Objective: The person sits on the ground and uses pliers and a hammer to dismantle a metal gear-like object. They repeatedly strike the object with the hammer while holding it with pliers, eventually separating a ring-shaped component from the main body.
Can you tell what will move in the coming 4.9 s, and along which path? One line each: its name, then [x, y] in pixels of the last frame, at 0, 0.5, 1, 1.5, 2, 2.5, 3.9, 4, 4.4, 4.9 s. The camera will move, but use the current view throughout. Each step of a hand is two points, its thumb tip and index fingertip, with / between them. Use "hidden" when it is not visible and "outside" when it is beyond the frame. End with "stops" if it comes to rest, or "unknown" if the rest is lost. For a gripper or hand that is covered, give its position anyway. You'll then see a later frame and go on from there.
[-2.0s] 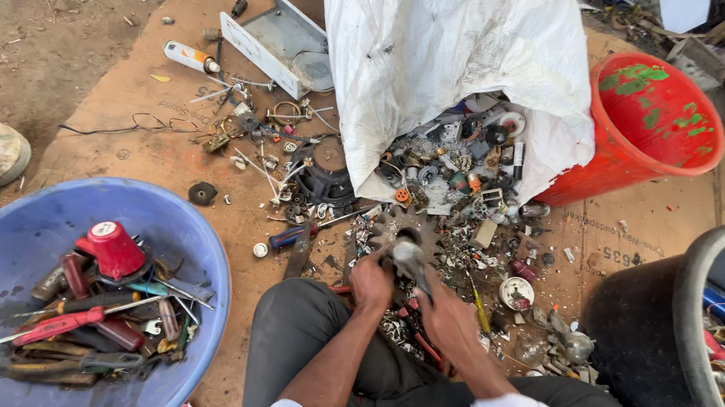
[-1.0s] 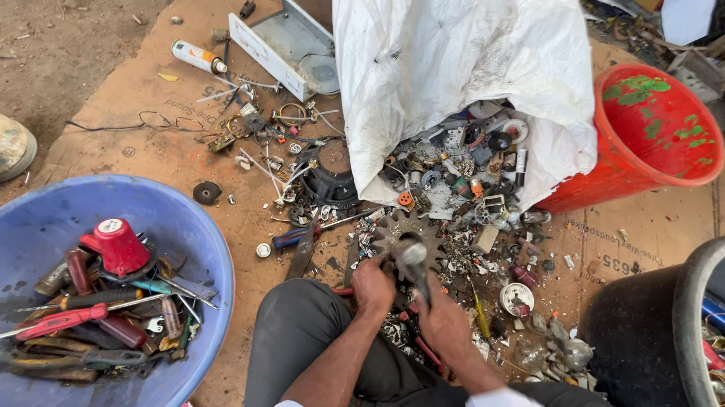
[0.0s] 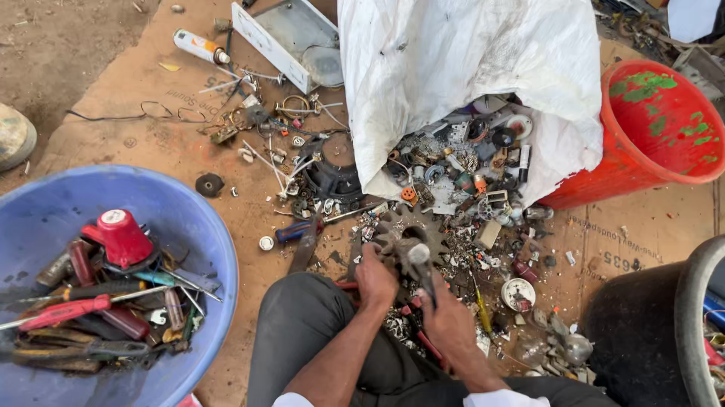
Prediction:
metal hammer with dark handle: [424, 275] [429, 280] [441, 294] [473, 308] stops
pliers with red and black handles: [428, 341] [428, 341] [428, 341] [428, 341] [428, 341] [412, 312] [413, 305] stops
small metal component: hidden hidden hidden [435, 313] [449, 327] [393, 268] [402, 253] stops
left hand: [387, 264]/[379, 255] [389, 268]/[377, 251] [391, 262]/[389, 254] [438, 325]/[438, 311] [444, 336]/[441, 345] [397, 267]/[393, 266] [400, 258]/[399, 256] [401, 258]/[400, 254] stops
right hand: [425, 295]/[436, 268] [429, 298]/[442, 280] [430, 298]/[429, 291] [443, 316]/[443, 306] [462, 314]/[454, 309] [412, 333]/[418, 327] [408, 352]/[411, 339] [409, 353]/[409, 333] [409, 347]/[410, 333] [419, 339]/[416, 330]

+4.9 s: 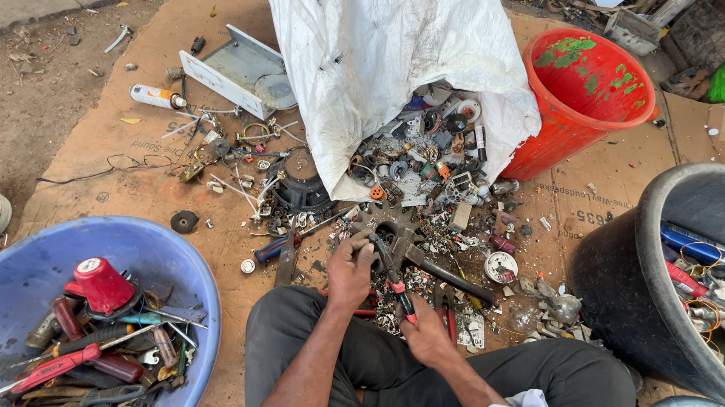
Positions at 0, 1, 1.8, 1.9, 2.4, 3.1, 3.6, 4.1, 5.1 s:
metal hammer with dark handle: [432, 267] [432, 267] [432, 267] [432, 267] [432, 267] [432, 267] [432, 267] [432, 267] [401, 244]
pliers with red and black handles: [398, 287] [392, 310] [402, 305] [404, 302] [406, 301] [403, 289] [403, 293] [405, 287] [405, 321]
small metal component: [370, 239] [363, 264] [387, 248] [389, 246] [387, 246] [372, 249] [372, 245] [372, 246] [359, 241]
left hand: [369, 245]/[369, 239] [371, 245]/[375, 262] [375, 252]/[392, 265] [379, 253]/[393, 268] [379, 254]/[392, 260] [367, 244]/[369, 267] [367, 243]/[370, 265] [361, 252]/[365, 248] [358, 252]/[355, 252]
right hand: [404, 321]/[400, 313] [408, 353]/[409, 350] [406, 360]/[404, 345] [411, 353]/[408, 339] [415, 357]/[410, 340] [410, 326]/[410, 284] [411, 325]/[409, 308] [422, 323]/[420, 306] [409, 260]/[411, 272]

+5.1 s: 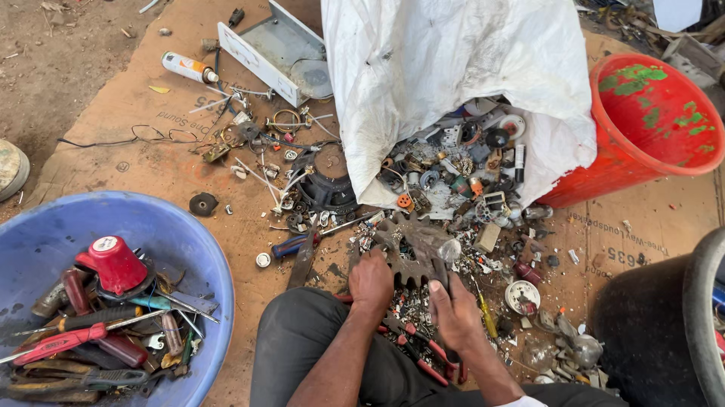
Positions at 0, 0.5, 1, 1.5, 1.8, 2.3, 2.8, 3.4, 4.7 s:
metal hammer with dark handle: [439, 275] [458, 270] [466, 259] [448, 245] [428, 254] [438, 300] [467, 313] stops
pliers with red and black handles: [417, 344] [417, 344] [417, 344] [417, 344] [417, 344] [417, 344] [405, 335] [420, 309] [408, 318]
small metal component: [382, 250] [385, 252] [385, 249] [384, 251] [388, 254] [395, 261] [397, 268] [402, 263] [396, 273]
left hand: [379, 262]/[377, 260] [377, 262]/[377, 258] [379, 260]/[380, 260] [378, 263]/[378, 259] [377, 261]/[378, 263] [396, 264]/[390, 255] [394, 269]/[391, 263] [396, 262]/[397, 267] [400, 254]/[406, 270]
right hand: [436, 284]/[434, 294] [453, 293]/[445, 276] [459, 284]/[444, 261] [443, 268]/[443, 270] [433, 264]/[437, 285] [433, 304]/[446, 289] [420, 361]/[432, 364] [417, 349]/[412, 330] [414, 363]/[411, 358]

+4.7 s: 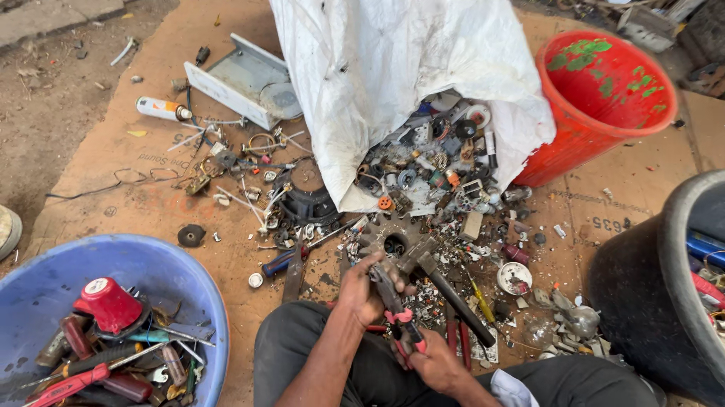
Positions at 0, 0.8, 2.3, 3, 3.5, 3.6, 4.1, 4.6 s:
pliers with red and black handles: [398, 314] [429, 299] [406, 324] [412, 303] [409, 304] [409, 303] [411, 301] [405, 305]
small metal component: [375, 271] [412, 277] [390, 277] [385, 267] [384, 265] stops
left hand: [376, 252]/[384, 267] [400, 279]/[407, 269] [387, 275]/[390, 259] [372, 267]/[380, 268] [370, 266]/[378, 267] [371, 266]/[379, 269] [371, 264]/[378, 266] [371, 258]/[381, 260]
right hand: [411, 357]/[407, 353] [422, 356]/[427, 341] [420, 356]/[419, 351] [425, 340]/[425, 316] [418, 340]/[418, 317] [417, 340]/[419, 318] [426, 338]/[428, 317] [414, 344]/[412, 322]

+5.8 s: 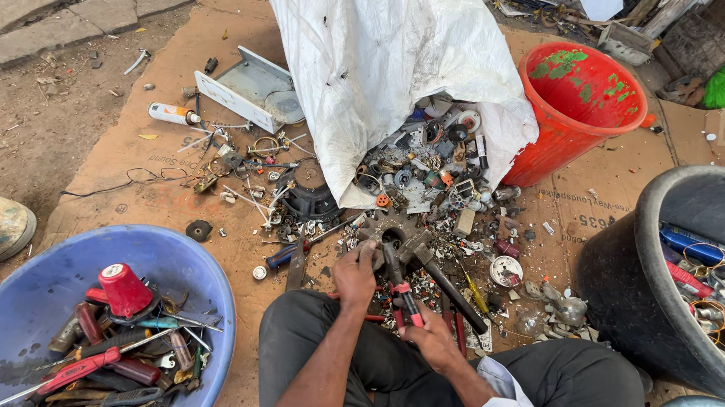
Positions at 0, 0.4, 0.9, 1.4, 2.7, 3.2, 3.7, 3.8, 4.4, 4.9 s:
left hand: [369, 244]/[371, 244] [375, 242]/[370, 244] [372, 244]/[367, 249] [379, 246]/[370, 258] [364, 246]/[378, 255] [366, 244]/[369, 261] [370, 245]/[369, 264] [370, 245]/[370, 260] [357, 248]/[373, 254] [339, 242]/[357, 246]
right hand: [403, 333]/[395, 304] [409, 332]/[400, 305] [405, 332]/[402, 307] [409, 323]/[413, 295] [403, 348]/[396, 338] [403, 329]/[398, 292] [407, 324]/[402, 306] [405, 325]/[402, 311] [404, 333]/[397, 326] [406, 345]/[391, 325]

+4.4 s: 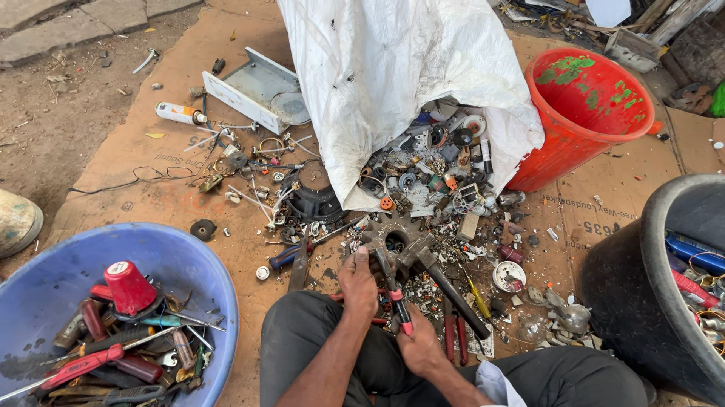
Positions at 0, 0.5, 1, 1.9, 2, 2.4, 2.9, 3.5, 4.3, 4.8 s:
pliers with red and black handles: [395, 294] [398, 293] [406, 305] [412, 327] [414, 331] [414, 331] [414, 331] [406, 320] [418, 302] [414, 305]
small metal component: [370, 250] [377, 245] [387, 261] [394, 268] [401, 275] [419, 289] [422, 293] [387, 275] [393, 264] [389, 267]
left hand: [360, 248]/[377, 255] [343, 241]/[360, 246] [385, 259]/[389, 254] [384, 264]/[390, 255] [396, 272]/[398, 262] [414, 287]/[420, 278] [418, 295]/[417, 286] [381, 269]/[386, 260] [388, 267]/[391, 263] [384, 266]/[391, 278]
right hand: [406, 334]/[400, 327] [408, 346]/[394, 326] [427, 359]/[404, 324] [417, 331]/[418, 314] [418, 313]/[412, 302] [422, 300]/[418, 286] [429, 295]/[429, 285] [405, 339]/[420, 336] [432, 336]/[430, 306] [427, 335]/[427, 322]

